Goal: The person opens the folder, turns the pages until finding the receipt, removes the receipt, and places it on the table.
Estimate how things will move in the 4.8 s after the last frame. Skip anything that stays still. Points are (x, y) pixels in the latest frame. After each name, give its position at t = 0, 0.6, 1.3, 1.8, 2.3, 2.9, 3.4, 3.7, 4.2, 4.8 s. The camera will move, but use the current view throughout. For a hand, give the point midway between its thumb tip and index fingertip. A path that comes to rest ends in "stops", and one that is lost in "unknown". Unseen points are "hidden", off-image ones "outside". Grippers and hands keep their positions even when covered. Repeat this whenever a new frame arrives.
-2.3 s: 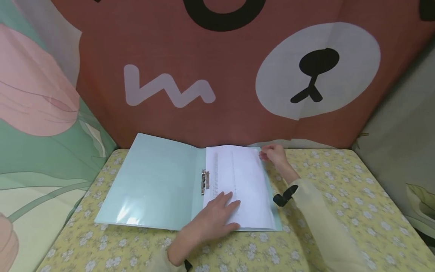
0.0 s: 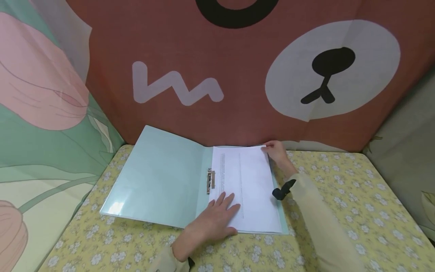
mint green folder: (194, 185) (194, 185) (194, 185) (194, 185) (194, 185) (194, 185) (194, 185) (194, 185) (151, 177) (149, 178)
white sheet with a narrow printed strip: (244, 187) (244, 186) (244, 182) (229, 184) (217, 184) (194, 183) (189, 180) (188, 184) stops
right hand: (265, 147) (264, 149) (250, 140) (237, 135) (234, 136) (223, 132) (233, 137) (244, 141) (261, 146) (276, 150)

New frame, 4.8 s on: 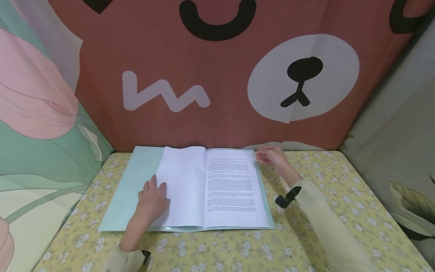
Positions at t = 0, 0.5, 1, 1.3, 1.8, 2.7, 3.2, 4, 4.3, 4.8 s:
white sheet with a narrow printed strip: (180, 187) (171, 182) stops
left hand: (168, 194) (211, 193) unknown
right hand: (261, 150) (259, 153) (249, 158) (249, 159) (248, 159) (252, 153) (253, 152) (252, 152) (251, 150) (248, 145)

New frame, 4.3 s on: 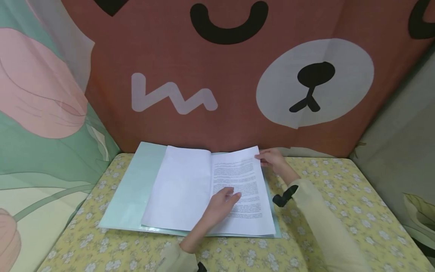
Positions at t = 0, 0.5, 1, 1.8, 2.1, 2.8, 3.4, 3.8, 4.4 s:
white sheet with dense text: (241, 189) (241, 185) (237, 182) (210, 186) (201, 187) (186, 185) (185, 191) (187, 192) (181, 188)
left hand: (239, 192) (244, 189) (236, 186) (208, 171) (194, 174) (164, 177) (167, 189) (175, 190) (186, 195)
right hand: (257, 155) (255, 150) (248, 146) (223, 138) (216, 138) (227, 139) (243, 149) (255, 153) (261, 158)

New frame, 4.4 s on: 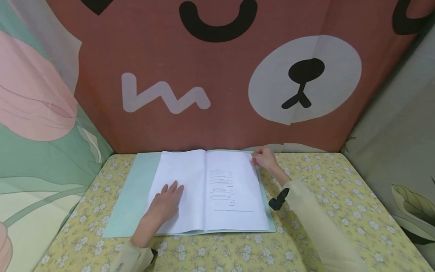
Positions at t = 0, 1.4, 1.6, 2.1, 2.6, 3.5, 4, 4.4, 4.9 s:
left hand: (181, 195) (202, 189) (204, 191) (206, 190) unknown

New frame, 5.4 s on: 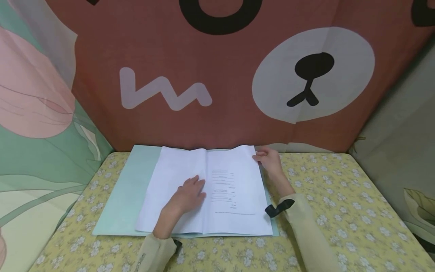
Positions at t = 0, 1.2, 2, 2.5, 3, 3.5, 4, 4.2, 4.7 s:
white sheet with sparse text: (237, 190) (233, 188) (230, 189) (231, 191) (229, 190) (211, 186) (190, 184) (186, 186) (181, 190)
left hand: (206, 187) (198, 185) (201, 170) (223, 181) (221, 189) (199, 173) (174, 171) (170, 174) (165, 188)
right hand: (258, 151) (244, 155) (233, 158) (229, 162) (227, 162) (235, 152) (239, 151) stops

